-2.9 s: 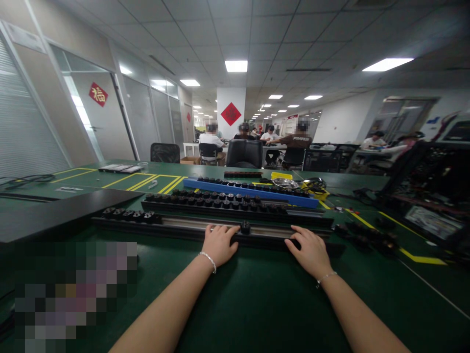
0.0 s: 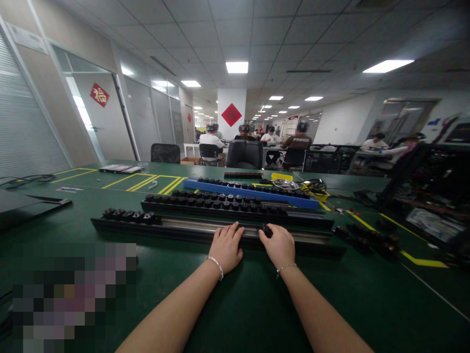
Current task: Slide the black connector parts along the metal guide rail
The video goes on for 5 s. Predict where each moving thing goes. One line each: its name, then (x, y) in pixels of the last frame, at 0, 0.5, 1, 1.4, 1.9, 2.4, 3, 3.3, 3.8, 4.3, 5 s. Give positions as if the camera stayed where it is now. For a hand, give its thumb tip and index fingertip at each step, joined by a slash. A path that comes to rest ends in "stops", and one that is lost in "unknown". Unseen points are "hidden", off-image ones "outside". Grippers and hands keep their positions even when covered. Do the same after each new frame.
black connector part: (267, 230) (272, 231) (278, 231) (282, 231) (288, 232) (289, 232) (293, 233) (297, 233) (303, 234) (309, 234) (312, 236)
right hand: (262, 230)/(265, 227) (267, 230)/(268, 228) (274, 231)/(276, 230) (278, 232)/(279, 229) (284, 233)/(286, 231) (283, 233)/(286, 231) (288, 233)/(291, 230) (292, 233)/(295, 231) (297, 234)/(300, 232) (302, 234)/(306, 232) (306, 235)/(309, 232)

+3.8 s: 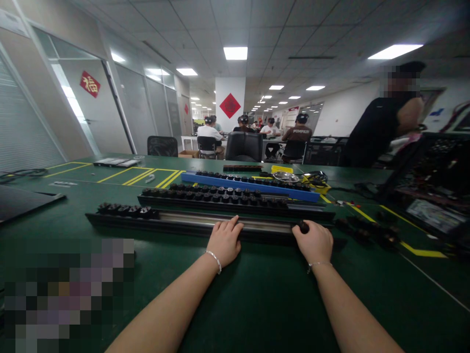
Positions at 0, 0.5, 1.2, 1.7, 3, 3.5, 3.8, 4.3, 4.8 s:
black connector part: (303, 227) (310, 227) (313, 228) (323, 229) (342, 231) (346, 231) (354, 233) (396, 249) (399, 252)
right hand: (298, 227)/(301, 225) (303, 227)/(306, 224) (307, 227)/(309, 225) (316, 228)/(320, 225) (333, 230)/(337, 228) (337, 231)/(341, 230) (344, 231)/(348, 231) (382, 247)/(389, 251) unknown

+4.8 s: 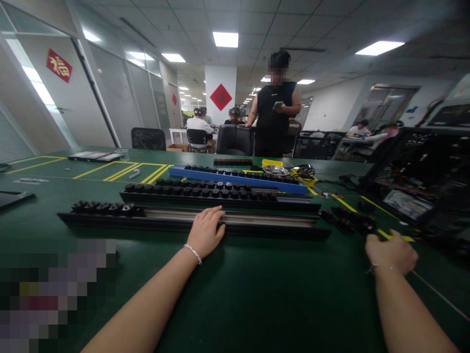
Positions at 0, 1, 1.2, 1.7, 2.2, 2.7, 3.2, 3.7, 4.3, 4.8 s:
black connector part: (375, 239) (381, 247) stops
black connector part: (128, 209) (133, 209) (133, 208) (137, 210) (141, 210) (145, 210) (148, 210) (151, 210) (155, 210) (161, 210)
left hand: (222, 225)/(225, 215) (150, 210)/(143, 208) (150, 210)/(142, 207) (148, 211)/(144, 208) (149, 208)/(135, 204) (155, 208)/(142, 204) (157, 208)/(145, 204) (159, 208)/(148, 205) (163, 209)/(153, 205) (168, 209)/(158, 205)

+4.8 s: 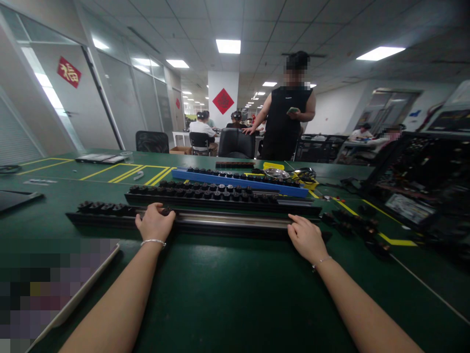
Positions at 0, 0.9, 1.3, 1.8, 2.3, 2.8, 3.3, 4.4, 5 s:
black connector part: (165, 211) (168, 212) (171, 211) (173, 211) (177, 213) (179, 214) (182, 214) (188, 213) (190, 213)
left hand: (172, 210)/(162, 206) (176, 211)/(167, 206) (178, 211)/(169, 207) (180, 212)/(172, 207) (184, 213)/(175, 208) (187, 213)/(178, 209) (191, 214)/(182, 209) (196, 216)/(187, 210) (197, 217)/(188, 210)

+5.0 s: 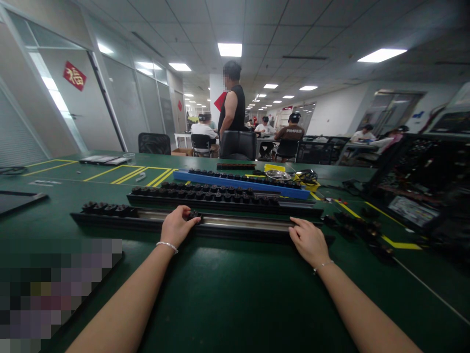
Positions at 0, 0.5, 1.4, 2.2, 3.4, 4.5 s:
black connector part: (191, 215) (192, 215) (195, 216) (201, 216) (208, 216) (212, 217)
left hand: (198, 218)/(190, 211) (199, 218)/(191, 211) (199, 218)/(191, 219) (201, 219)/(197, 218) (206, 222)/(203, 220) (209, 224)/(206, 220)

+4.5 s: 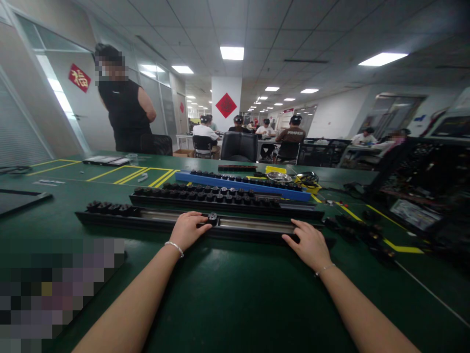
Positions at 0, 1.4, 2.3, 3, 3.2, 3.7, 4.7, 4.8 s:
black connector part: (213, 218) (221, 219) (227, 220) (231, 220) (233, 221) (236, 221) (241, 221) (242, 222)
left hand: (210, 225)/(208, 221) (216, 231)/(216, 221) (221, 232)/(222, 222) (223, 234)/(226, 223) (223, 235)/(227, 223) (224, 235)/(229, 223) (223, 238)/(231, 221) (223, 239)/(230, 221)
right hand: (284, 235)/(294, 241) (284, 235)/(292, 240) (288, 232)/(289, 233) (243, 225)/(244, 218) (234, 226)/(237, 218) (235, 224)/(238, 219) stops

